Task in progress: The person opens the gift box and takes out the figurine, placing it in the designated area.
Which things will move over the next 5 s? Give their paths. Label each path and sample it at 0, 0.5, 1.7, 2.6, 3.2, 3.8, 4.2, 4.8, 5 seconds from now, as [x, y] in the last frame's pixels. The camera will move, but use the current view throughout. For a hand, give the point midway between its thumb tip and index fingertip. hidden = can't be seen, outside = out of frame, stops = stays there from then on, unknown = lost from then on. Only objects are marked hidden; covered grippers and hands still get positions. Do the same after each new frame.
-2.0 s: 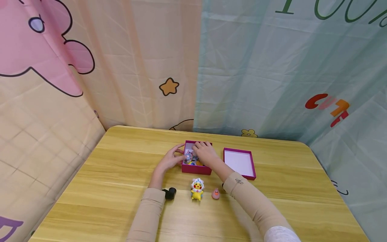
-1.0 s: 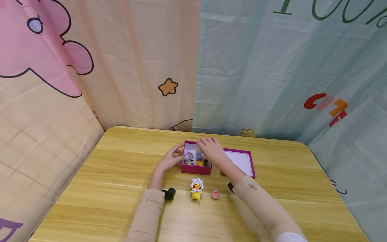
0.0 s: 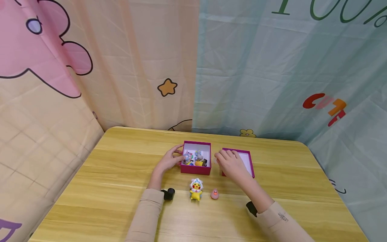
small beige duck figurine: [216, 161] [223, 173] [230, 195] stops
right hand: [215, 160] [222, 173] [228, 195] [227, 197] [227, 197] [228, 175] [215, 158] [199, 153] [195, 153]

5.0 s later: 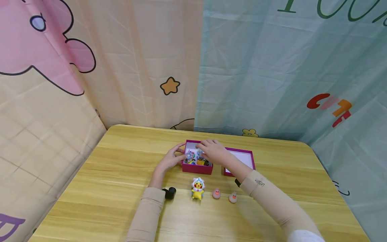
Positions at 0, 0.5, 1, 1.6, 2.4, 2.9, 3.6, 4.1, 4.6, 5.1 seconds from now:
small blue animal figurine: hidden hidden hidden hidden hidden [196, 151] [210, 152] [220, 160] [230, 171] [242, 183]
right hand: [197, 153] [189, 155] [187, 155] [186, 156] [187, 155] [193, 150] [208, 153] [219, 161] [230, 171] [241, 184]

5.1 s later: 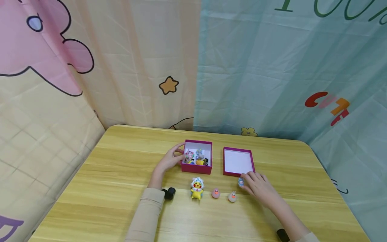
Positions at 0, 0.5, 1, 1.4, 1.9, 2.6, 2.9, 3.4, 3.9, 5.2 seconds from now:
small blue animal figurine: [241, 182] [248, 193] [250, 198] stops
right hand: [241, 183] [247, 193] [249, 198] [249, 198] [249, 199] [243, 180] [234, 167] [216, 157] [205, 156] [198, 161]

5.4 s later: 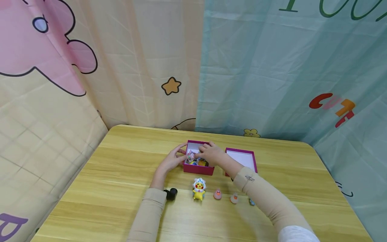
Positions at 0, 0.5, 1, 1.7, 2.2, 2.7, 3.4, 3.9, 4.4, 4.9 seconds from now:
yellow and brown caveman minion figurine: [203, 163] [202, 163] [203, 162] [204, 155] [207, 154] [209, 163] [208, 180] [203, 194] [199, 207] [198, 213]
right hand: [200, 163] [200, 163] [200, 162] [200, 156] [202, 155] [206, 164] [203, 181] [200, 196] [195, 208] [195, 213]

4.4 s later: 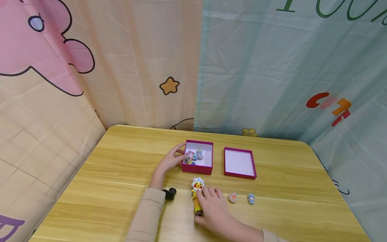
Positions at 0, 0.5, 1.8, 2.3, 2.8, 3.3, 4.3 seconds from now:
yellow and brown caveman minion figurine: [198, 206] [197, 212] stops
right hand: [194, 208] [193, 213] [191, 216] [190, 216] [193, 195] [196, 166] [191, 161]

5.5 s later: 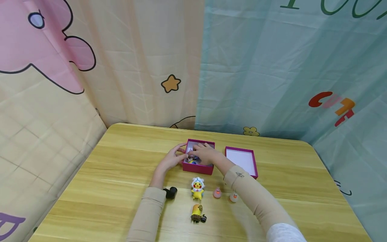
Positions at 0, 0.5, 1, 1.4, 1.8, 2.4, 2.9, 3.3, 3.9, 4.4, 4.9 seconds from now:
minion figurine in blue overalls: [192, 161] [193, 160] [195, 156] [199, 152] [202, 151] [209, 153] [215, 164] [217, 177] [218, 194] [218, 210] [218, 214]
right hand: [191, 160] [190, 160] [191, 157] [195, 153] [199, 151] [205, 153] [211, 164] [215, 177] [215, 194] [214, 208] [215, 216]

